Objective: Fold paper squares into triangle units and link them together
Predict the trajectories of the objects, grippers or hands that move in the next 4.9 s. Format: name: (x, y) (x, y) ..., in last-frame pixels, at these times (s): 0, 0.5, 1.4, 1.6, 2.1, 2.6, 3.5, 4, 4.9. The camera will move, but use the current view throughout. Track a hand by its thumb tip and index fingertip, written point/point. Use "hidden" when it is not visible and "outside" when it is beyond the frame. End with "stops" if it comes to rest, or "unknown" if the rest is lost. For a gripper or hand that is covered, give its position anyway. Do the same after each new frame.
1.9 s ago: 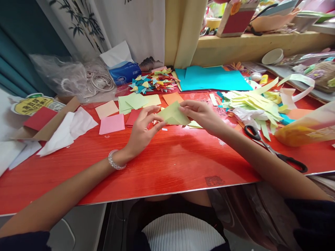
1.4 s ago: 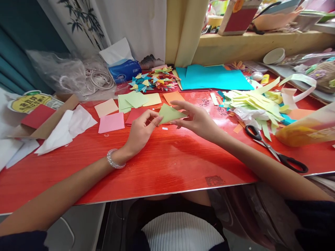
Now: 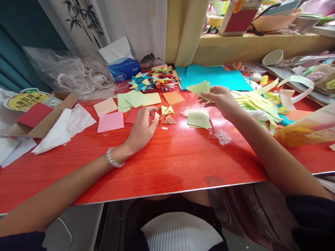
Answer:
light green paper square: (199, 89) (188, 105) (178, 117) (174, 141) (180, 143) (176, 143) (173, 154) (166, 155) (143, 163)
light green paper square: (198, 119) (196, 129) (181, 156) (183, 158) (198, 170) (195, 168) (185, 157) stops
pale yellow paper square: hidden (205, 124) (205, 124) (205, 124) (196, 122) (194, 121) (197, 120) (193, 134) (204, 127)
left hand: (159, 118)/(159, 111) (187, 143)/(193, 132) (197, 194)/(183, 168) (195, 193)/(181, 165) (195, 185)/(203, 167) (193, 174)/(195, 149) (172, 174)/(172, 151) (173, 158)/(168, 145) (148, 154)/(140, 145)
right hand: (199, 93)/(201, 94) (191, 108)/(195, 108) (197, 125)/(190, 119) (199, 135)/(197, 136) (193, 123)/(197, 117) (190, 122)/(191, 112) (197, 115)/(197, 116) (188, 125)/(189, 125) (198, 118)/(200, 119)

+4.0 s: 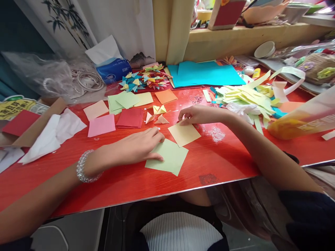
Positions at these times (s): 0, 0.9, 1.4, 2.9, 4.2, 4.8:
light green paper square: (158, 157) (133, 167) stops
light green paper square: (176, 158) (176, 158) (174, 160) (166, 161) stops
pale yellow paper square: (184, 133) (196, 125) (189, 120) (162, 114) (160, 116) (159, 117)
left hand: (166, 159)/(161, 146) (140, 157)/(132, 148) (170, 163)/(169, 148) (155, 115)/(158, 103) (155, 116)/(158, 111) (157, 119)/(153, 125)
right hand: (180, 124)/(182, 124) (190, 116)/(193, 117) (182, 107)/(186, 109) (162, 120)/(154, 121) (160, 121)/(157, 123) (161, 120)/(156, 123)

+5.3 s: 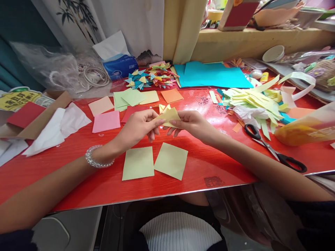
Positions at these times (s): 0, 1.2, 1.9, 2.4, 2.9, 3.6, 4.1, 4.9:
pale yellow paper square: (170, 117) (150, 87) (172, 112) (163, 109) (164, 118) (164, 118) (164, 118) (169, 120)
left hand: (168, 121)/(161, 127) (145, 95)/(144, 107) (171, 121)/(167, 129) (160, 118)/(152, 112) (157, 110)/(160, 111) (155, 110)/(161, 111) (157, 113)/(158, 103) (157, 114)/(167, 110)
right hand: (169, 122)/(165, 125) (192, 89)/(187, 94) (173, 106)/(181, 132) (190, 91)/(180, 111) (172, 113)/(188, 129) (170, 120)/(185, 130) (177, 106)/(176, 112) (173, 114)/(170, 119)

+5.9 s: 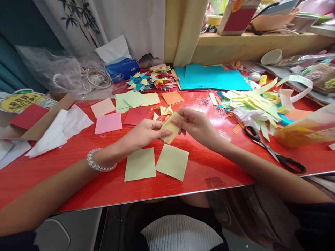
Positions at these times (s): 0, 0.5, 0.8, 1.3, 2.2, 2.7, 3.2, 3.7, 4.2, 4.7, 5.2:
pale yellow paper square: (172, 128) (171, 123) (168, 130) (168, 130) (171, 132) (171, 132) (175, 146) (199, 103) (172, 125) (173, 129) (172, 131)
left hand: (174, 131)/(171, 137) (176, 130)/(170, 131) (170, 119)/(166, 126) (169, 117)/(166, 126) (173, 122)/(169, 127) (171, 121)/(163, 131) (177, 133)/(169, 140) (178, 137)/(175, 143) (172, 127)/(172, 118) (168, 126)/(171, 122) (167, 120)/(169, 111)
right hand: (171, 119)/(176, 122) (170, 120)/(173, 130) (168, 125)/(170, 133) (169, 121)/(176, 132) (170, 121)/(181, 133) (171, 119)/(179, 132) (168, 129)/(175, 133) (200, 87)/(204, 95) (176, 118)/(171, 108) (170, 123)/(166, 111) (174, 117)/(174, 123)

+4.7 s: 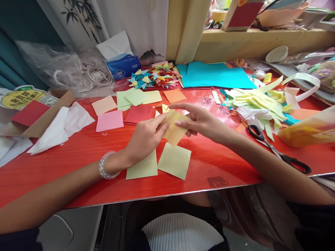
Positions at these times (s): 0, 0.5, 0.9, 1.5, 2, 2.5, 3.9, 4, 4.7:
pale yellow paper square: (176, 127) (175, 130) (177, 129) (174, 129) (173, 129) (173, 132) (176, 135) (176, 135) (170, 127)
left hand: (170, 124)/(174, 120) (170, 118)/(172, 109) (172, 119)/(178, 111) (171, 117)/(172, 111) (172, 118)/(171, 117) (171, 123)/(173, 121) (178, 126)/(176, 130) (177, 124)/(175, 129) (170, 114)/(170, 119)
right hand: (173, 121)/(168, 109) (177, 115)/(177, 121) (179, 113)/(176, 120) (178, 113)/(173, 118) (178, 114)/(172, 118) (175, 118)/(171, 120) (176, 121)/(176, 126) (175, 120)/(175, 124) (179, 118)/(171, 111)

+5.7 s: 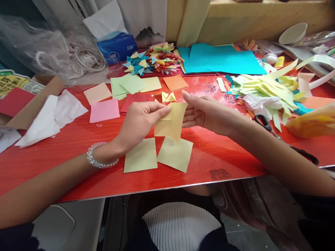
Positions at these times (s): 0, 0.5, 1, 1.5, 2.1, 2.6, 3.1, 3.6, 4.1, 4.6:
pale yellow paper square: (171, 121) (173, 121) (172, 118) (173, 122) (173, 125) (173, 128) (174, 130) (174, 136) (174, 138) (173, 133)
left hand: (176, 107)/(176, 112) (177, 105)/(175, 112) (172, 104)/(173, 108) (172, 109)/(173, 112) (176, 111)/(177, 115) (177, 112)/(175, 120) (177, 116)/(171, 121) (177, 119)/(175, 125) (179, 118)/(175, 124) (178, 113)/(175, 119)
right hand: (180, 92)/(171, 115) (176, 109)/(169, 102) (182, 90)/(168, 105) (176, 102)/(168, 114) (172, 116)/(178, 123) (172, 121)/(180, 126) (171, 124)/(188, 130) (171, 129)/(192, 131) (167, 129)/(185, 133) (169, 121)/(183, 132)

